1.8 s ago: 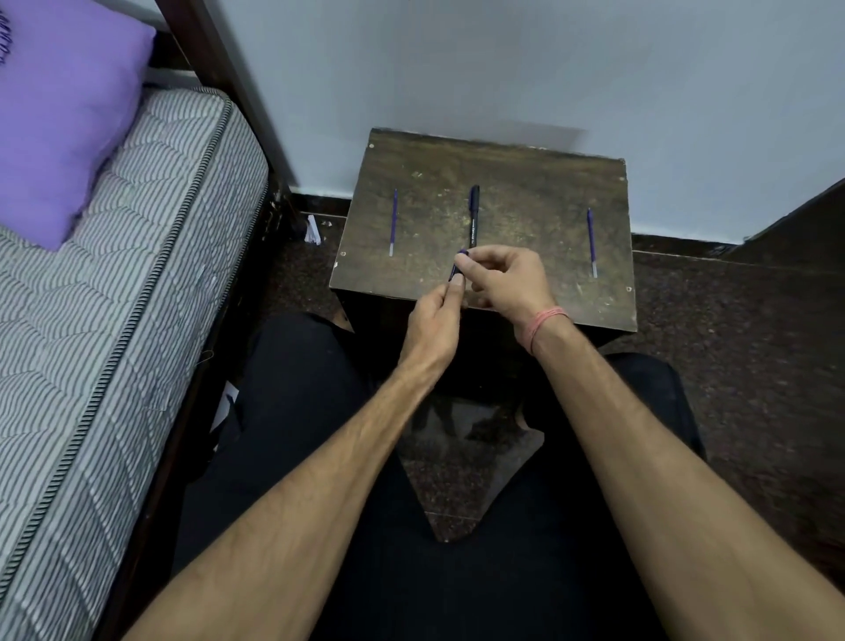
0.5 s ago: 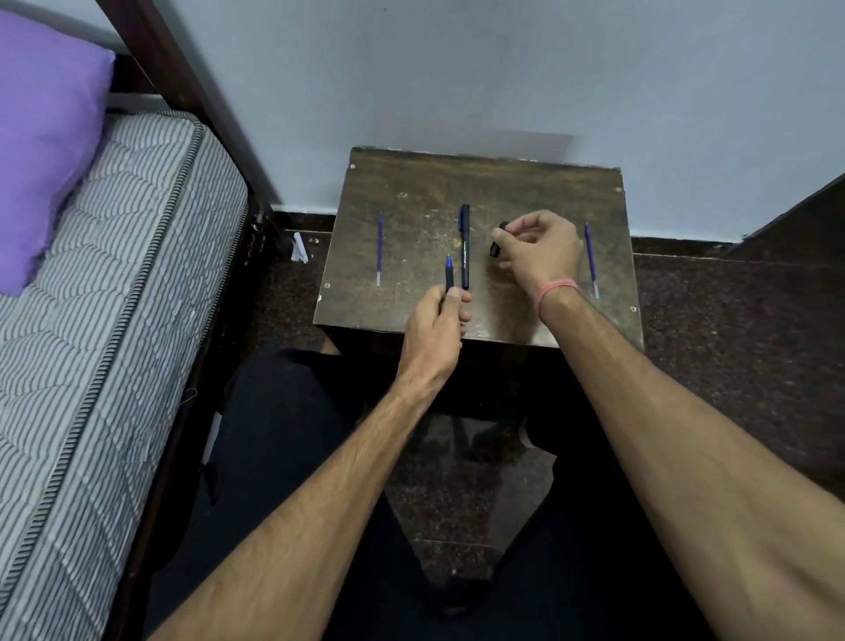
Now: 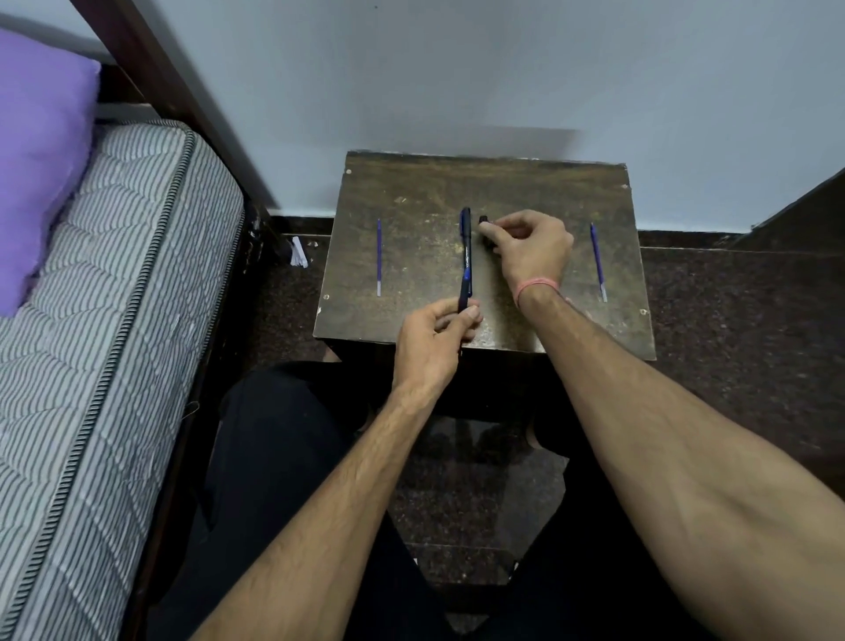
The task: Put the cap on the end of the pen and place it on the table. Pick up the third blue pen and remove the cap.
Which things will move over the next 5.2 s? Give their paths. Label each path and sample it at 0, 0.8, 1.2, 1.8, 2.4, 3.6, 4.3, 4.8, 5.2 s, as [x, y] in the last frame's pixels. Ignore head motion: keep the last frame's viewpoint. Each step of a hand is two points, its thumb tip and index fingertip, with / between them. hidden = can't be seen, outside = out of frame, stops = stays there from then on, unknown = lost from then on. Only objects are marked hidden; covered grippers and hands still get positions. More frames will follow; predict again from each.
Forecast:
dark pen barrel: [463, 301] [475, 314] [479, 313] [476, 314] [477, 314] [475, 307] [477, 311] [480, 317] [475, 313]
blue pen tip section: [466, 280] [490, 291] [494, 294] [485, 289] [487, 290] [483, 287] [499, 273] [519, 233] [486, 268]
left hand: [471, 310]/[478, 306] [489, 317]/[486, 309] [480, 322]/[487, 319] [480, 317]/[492, 315] [483, 318]/[495, 315] [477, 317]/[488, 315] [483, 315]/[495, 314] [484, 323]/[494, 315] [478, 317]/[488, 315]
right hand: [481, 221]/[494, 227] [473, 294]/[481, 297] [482, 296]/[474, 310] [474, 297]/[476, 298] [492, 300]/[479, 278] [488, 299]/[484, 291] [500, 279]/[487, 279] [513, 228]/[517, 238] [474, 265]/[493, 272]

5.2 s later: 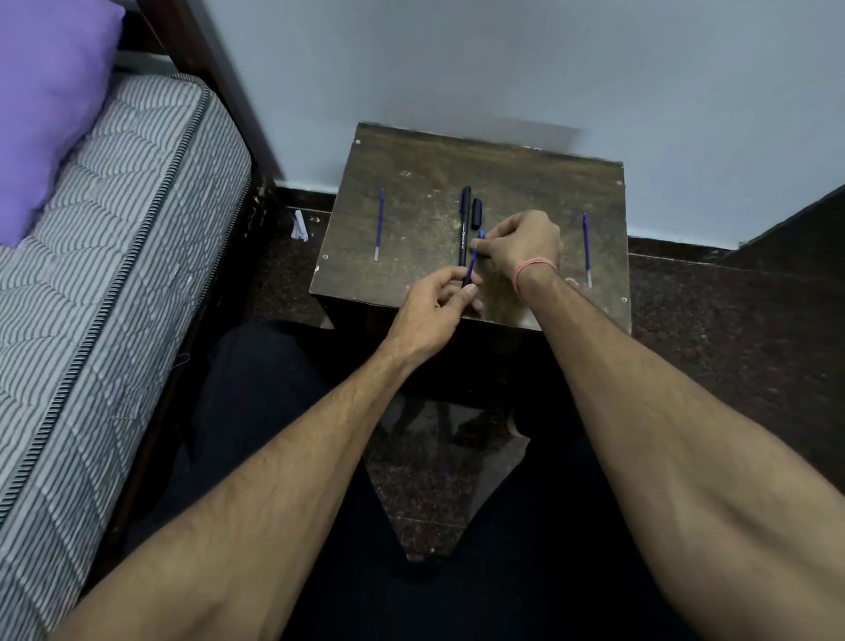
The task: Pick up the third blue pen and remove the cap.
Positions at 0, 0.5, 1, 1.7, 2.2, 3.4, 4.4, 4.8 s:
dark pen barrel: [466, 283] [466, 282] [473, 287] [471, 286] [466, 285] [470, 287] [494, 278] [485, 289]
blue ink refill: [473, 263] [472, 262] [486, 271] [491, 249] [411, 192] [389, 225] stops
blue ink refill: [586, 247] [586, 247] [586, 247] [586, 247] [586, 247] hidden [546, 267] [525, 273]
left hand: [469, 287]/[478, 286] [471, 287]/[481, 281] [478, 294]/[487, 282] [476, 289]/[485, 288] [471, 287]/[469, 285] [476, 291]/[475, 287] [513, 276]/[493, 271] [487, 267]/[486, 266]
right hand: [469, 240]/[487, 247] [491, 254]/[483, 274] [484, 268]/[484, 272] [489, 245]/[489, 246] [411, 186]/[417, 188] [518, 231]/[517, 230] [546, 289]/[556, 264] [531, 288]/[537, 287]

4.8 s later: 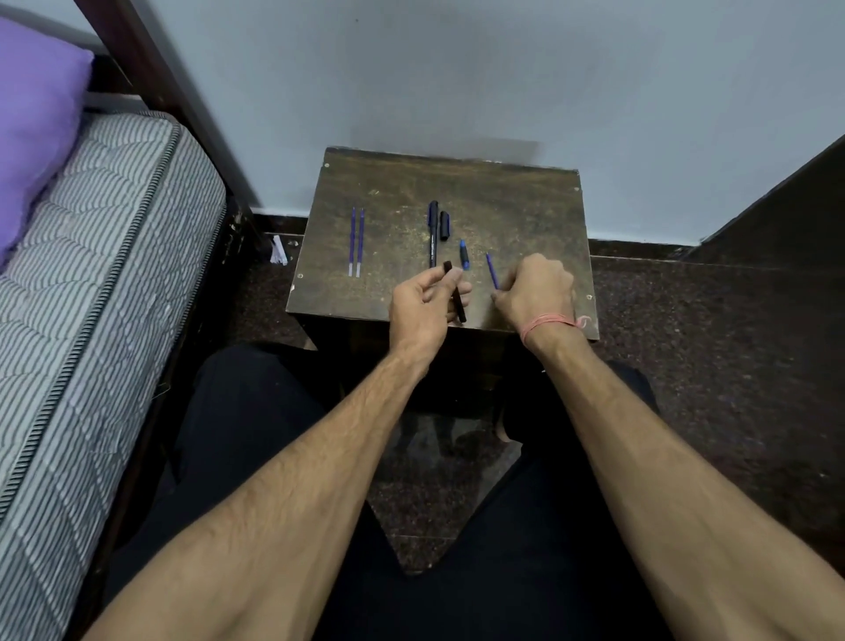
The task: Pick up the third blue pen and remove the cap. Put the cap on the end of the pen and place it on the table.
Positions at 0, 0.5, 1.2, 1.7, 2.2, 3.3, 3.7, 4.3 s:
dark pen barrel: [456, 296] [457, 304] [465, 299] [465, 299] [459, 300] [453, 305] [454, 308] [445, 310]
blue ink refill: [494, 279] [495, 289] [500, 232] [481, 248] [468, 263] [445, 264] [446, 265] [449, 274]
left hand: [455, 275]/[455, 274] [462, 286]/[464, 287] [475, 298]/[471, 291] [476, 299]/[471, 289] [470, 293]/[468, 284] [465, 298]/[453, 292] [466, 298]/[452, 292] [454, 311]/[454, 292]
right hand: [499, 292]/[505, 291] [490, 302]/[505, 318] [482, 255]/[483, 249] [469, 264]/[470, 263] [459, 268]/[464, 268] [476, 269]/[471, 265] [511, 290]/[519, 293] [492, 319]/[496, 331]

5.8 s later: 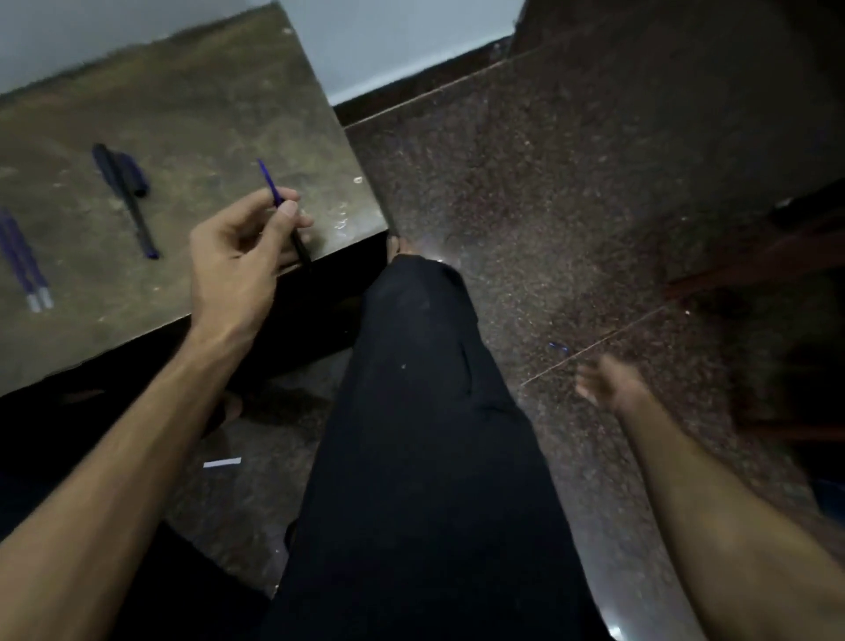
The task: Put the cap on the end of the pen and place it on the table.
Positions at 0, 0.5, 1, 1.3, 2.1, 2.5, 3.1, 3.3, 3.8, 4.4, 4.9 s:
dark pen barrel: [293, 234] [281, 261] [272, 280] [268, 290] [189, 255] [194, 262] [195, 263] [194, 262] [182, 268] [172, 268] [179, 269]
blue pen tip section: [556, 348] [556, 348] [524, 334] [449, 249] [227, 165] [213, 162] [206, 159] [207, 173] [211, 200] [195, 207] [196, 206]
blue ink refill: [269, 181] [253, 214] [242, 238] [237, 249] [170, 220] [173, 221] [174, 222] [175, 226] hidden hidden hidden

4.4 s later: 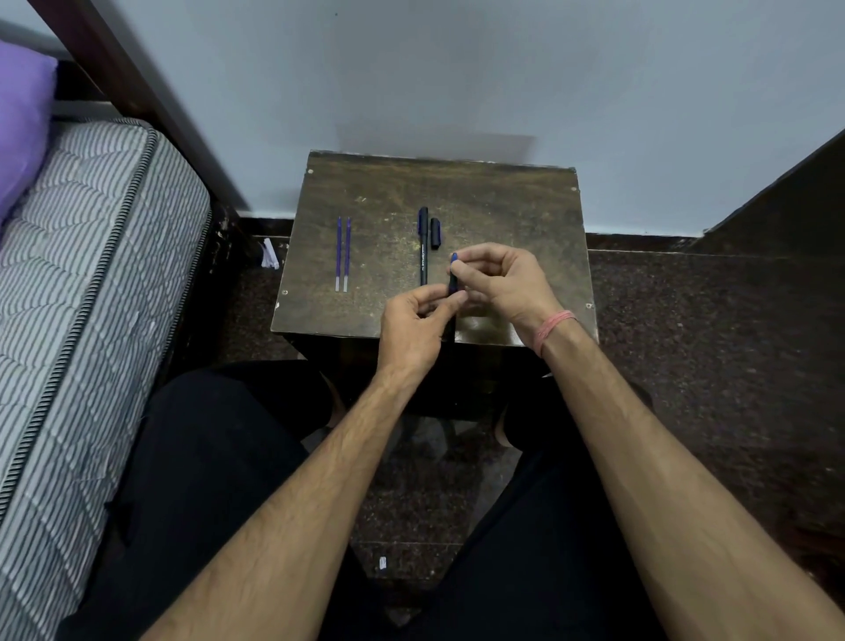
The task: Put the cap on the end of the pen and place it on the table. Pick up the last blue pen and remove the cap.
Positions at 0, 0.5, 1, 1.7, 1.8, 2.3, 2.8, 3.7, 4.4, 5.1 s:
dark pen barrel: [452, 307] [452, 308] [453, 309] [451, 308] [450, 308] [448, 309] [448, 312] [419, 300] [427, 305] [432, 300]
dark blue pen cap: [436, 233] [436, 233] [436, 233] [436, 233] [436, 233] [436, 233] [436, 233] [431, 228] [470, 258] [460, 261]
blue pen tip section: [454, 268] [456, 267] [457, 269] [457, 274] [454, 271] [451, 272] [448, 269] [415, 264] [437, 272] hidden
left hand: [463, 295]/[466, 291] [463, 294]/[458, 287] [466, 297]/[460, 289] [464, 294]/[462, 290] [460, 294]/[468, 291] [455, 296]/[464, 298] [451, 295]/[466, 291] [426, 285]/[428, 285] [446, 297]/[433, 291] [446, 297]/[438, 297]
right hand: [454, 271]/[455, 265] [446, 269]/[447, 266] [456, 276]/[446, 266] [454, 269]/[455, 250] [462, 275]/[447, 267] [454, 278]/[439, 272] [445, 271]/[431, 275] [432, 236]/[426, 230] [459, 261]/[454, 253] [466, 260]/[459, 244]

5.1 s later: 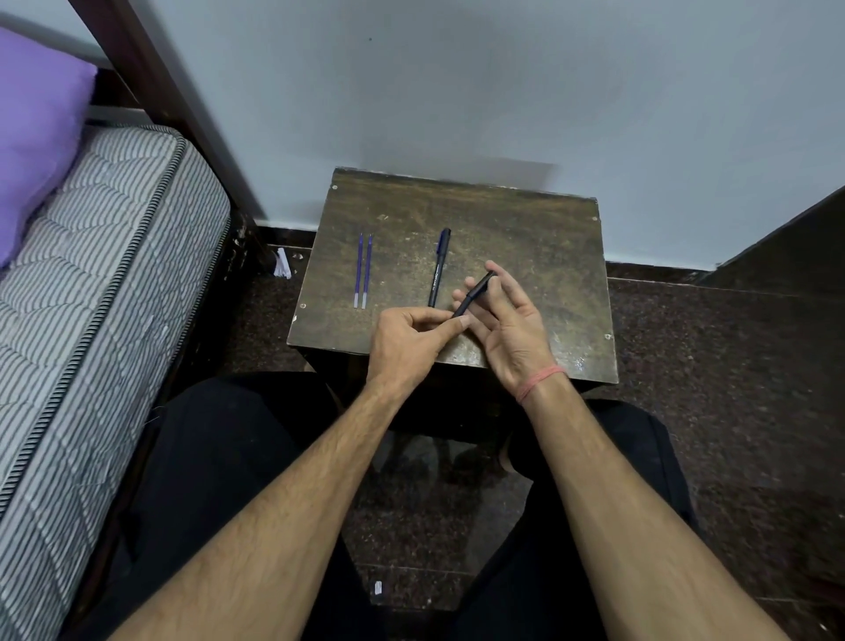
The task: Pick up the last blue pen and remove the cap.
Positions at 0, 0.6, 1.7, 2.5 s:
dark pen barrel: [452, 321] [443, 318] [425, 272] [443, 279]
dark blue pen cap: [482, 284] [456, 288] [422, 232] [445, 244]
left hand: [466, 320]/[458, 319] [452, 319]/[447, 320] [439, 257]/[423, 257] [440, 260]/[436, 258]
right hand: [488, 283]/[481, 267] [452, 292]/[445, 293] [453, 273]/[453, 265] [458, 268]/[463, 268]

